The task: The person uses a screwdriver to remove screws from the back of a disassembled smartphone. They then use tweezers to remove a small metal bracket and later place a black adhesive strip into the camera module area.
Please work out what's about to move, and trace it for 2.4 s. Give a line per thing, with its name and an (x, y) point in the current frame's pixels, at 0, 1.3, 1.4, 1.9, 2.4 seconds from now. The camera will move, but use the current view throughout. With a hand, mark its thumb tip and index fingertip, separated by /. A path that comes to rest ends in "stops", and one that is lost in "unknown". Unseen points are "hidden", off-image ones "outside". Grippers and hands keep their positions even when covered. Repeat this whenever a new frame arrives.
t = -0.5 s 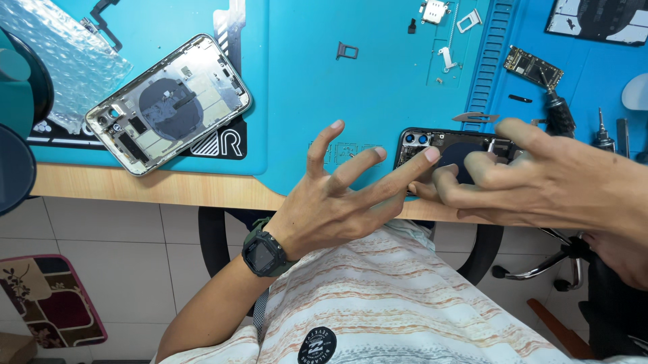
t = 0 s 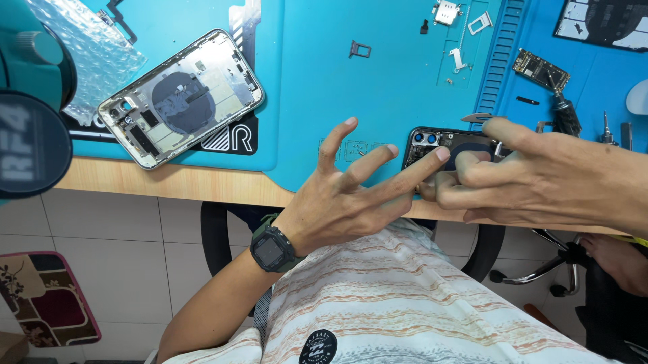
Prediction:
left hand: (416, 184)/(404, 186) (404, 178)/(411, 184) (402, 178)/(412, 183) (408, 179)/(411, 177) (408, 178)/(410, 172)
right hand: (498, 202)/(447, 180) (420, 151)/(422, 144) (420, 150)/(424, 144) (417, 151)/(428, 145) (415, 147)/(429, 145)

